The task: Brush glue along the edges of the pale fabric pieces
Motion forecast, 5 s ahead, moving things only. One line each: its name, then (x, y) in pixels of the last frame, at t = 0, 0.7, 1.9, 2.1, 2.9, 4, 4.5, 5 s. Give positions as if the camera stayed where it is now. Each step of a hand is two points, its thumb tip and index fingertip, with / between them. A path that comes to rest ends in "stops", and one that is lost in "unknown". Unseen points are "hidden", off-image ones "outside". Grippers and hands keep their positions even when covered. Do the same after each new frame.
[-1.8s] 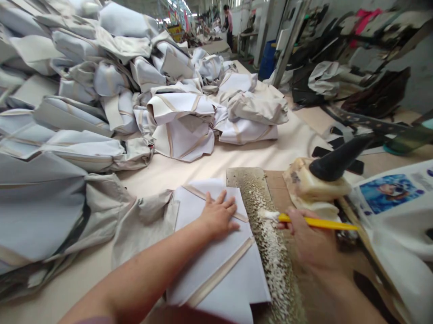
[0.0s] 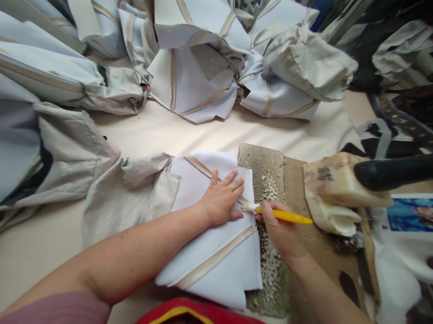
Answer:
yellow-handled glue brush: (279, 214) (276, 205) (283, 242) (288, 253) (286, 276) outside (410, 251) (390, 290)
left hand: (245, 215)/(245, 191) (243, 216)/(245, 190) (243, 214)/(244, 184) (245, 235)/(245, 194) unknown
right hand: (268, 204)/(265, 215) (262, 191)/(260, 202) (267, 226)/(266, 241) (267, 234)/(267, 250) (266, 254)/(267, 268) (395, 254)/(372, 259) (393, 231)/(377, 237) (367, 275)/(352, 259)

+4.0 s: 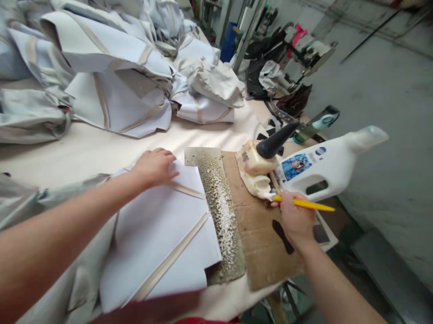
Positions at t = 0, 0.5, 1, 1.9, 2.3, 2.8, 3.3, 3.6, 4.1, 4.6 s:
yellow-handled glue brush: (302, 203) (289, 191) (285, 218) (287, 212) (259, 176) (223, 166) (222, 158) (228, 184) (229, 187) (235, 196)
pale fabric piece with beige tape and grey lining: (145, 234) (143, 231) (149, 230) (161, 229) (158, 225) (159, 224) (161, 224) (158, 225) stops
left hand: (178, 175)/(175, 166) (163, 171)/(161, 164) unknown
right hand: (278, 194)/(273, 203) (280, 182)/(277, 189) (274, 214)/(268, 209) (275, 208)/(270, 202) (246, 174)/(245, 177) (214, 163)/(215, 171) (214, 159)/(214, 165) (215, 185)/(218, 193) (216, 185)/(218, 190) (220, 193)/(222, 200)

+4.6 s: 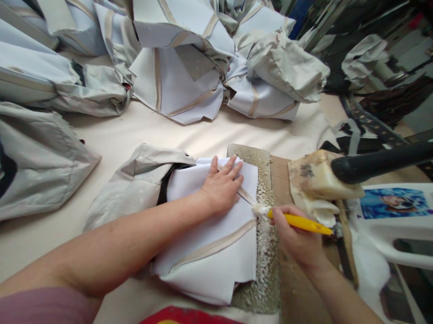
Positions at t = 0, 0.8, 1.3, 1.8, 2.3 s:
yellow-handled glue brush: (293, 221) (288, 225) (285, 249) (298, 245) (298, 277)
left hand: (241, 198)/(242, 182) (235, 229)/(236, 206) (234, 229)/(236, 206) (229, 269)/(238, 238) (229, 267)/(237, 238)
right hand: (272, 210)/(271, 218) (273, 220)/(270, 226) (271, 236)/(268, 243) (280, 238)/(275, 245) (281, 267)/(275, 276)

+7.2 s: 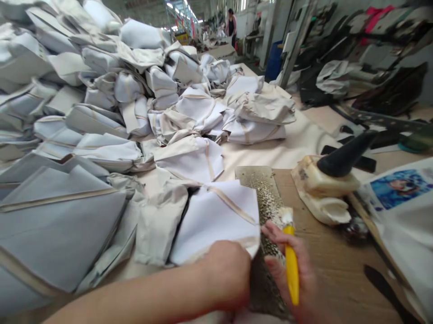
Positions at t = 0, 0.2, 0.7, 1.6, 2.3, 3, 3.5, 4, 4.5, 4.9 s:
yellow-handled glue brush: (291, 261) (288, 263) (283, 270) (387, 212) (373, 236) (395, 246) (396, 224) (287, 187) (282, 179) (291, 194)
pale fabric piece with beige tape and grey lining: (200, 225) (213, 233) (220, 242) hidden (225, 228) (225, 230) (224, 234) (225, 230) stops
left hand: (243, 307)/(241, 303) (276, 295)/(269, 287) (224, 203)/(222, 188) unknown
right hand: (266, 257)/(273, 241) (268, 261)/(276, 248) (277, 275)/(271, 263) (360, 202)/(356, 208) (352, 228)/(350, 223) (363, 232)/(360, 227) (365, 206)/(375, 217) (275, 183)/(279, 190) (271, 171)/(273, 182) (279, 189)/(282, 202)

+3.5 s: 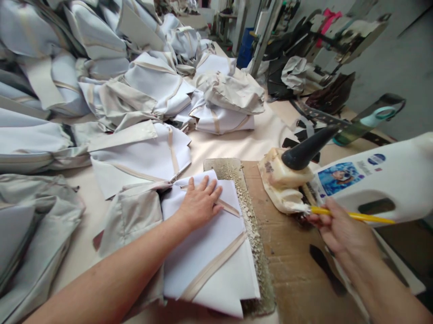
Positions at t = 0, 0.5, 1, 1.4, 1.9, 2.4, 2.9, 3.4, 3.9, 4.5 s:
yellow-handled glue brush: (342, 214) (257, 184) (252, 176) (260, 192) (270, 210) (269, 221) (272, 231) (280, 246) (290, 288) (300, 313)
pale fabric piece with beige tape and grey lining: (189, 245) (190, 240) (191, 240) (192, 240) (193, 240) (194, 240) (192, 240) (193, 238) (189, 237) (188, 235)
right hand: (320, 198)/(326, 209) (245, 181)/(249, 187) (241, 168)/(243, 179) (249, 188)/(251, 201) (256, 203)/(257, 215) (255, 210)/(259, 227) (255, 220)/(262, 237) (261, 234)/(263, 249) (270, 269)/(276, 295) (277, 289)/(278, 317)

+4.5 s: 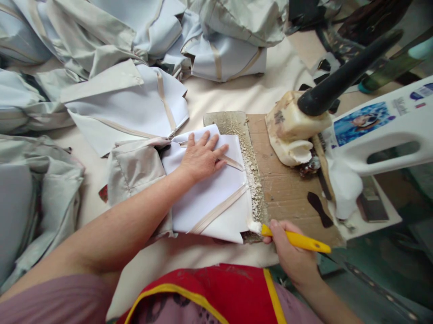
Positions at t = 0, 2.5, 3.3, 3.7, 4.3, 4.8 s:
yellow-handled glue brush: (291, 238) (338, 178) (241, 126) (240, 121) (249, 137) (250, 157)
pale fabric piece with beige tape and grey lining: (189, 187) (183, 189) (183, 188) (184, 190) (184, 194) (184, 194)
left hand: (225, 162)/(227, 148) (199, 128)/(195, 131) (211, 155)/(212, 145) stops
right hand: (272, 223)/(271, 241) (322, 165)/(314, 171) (233, 123)/(232, 131) (232, 117)/(232, 125) (236, 137)/(237, 145) (238, 152)/(240, 160)

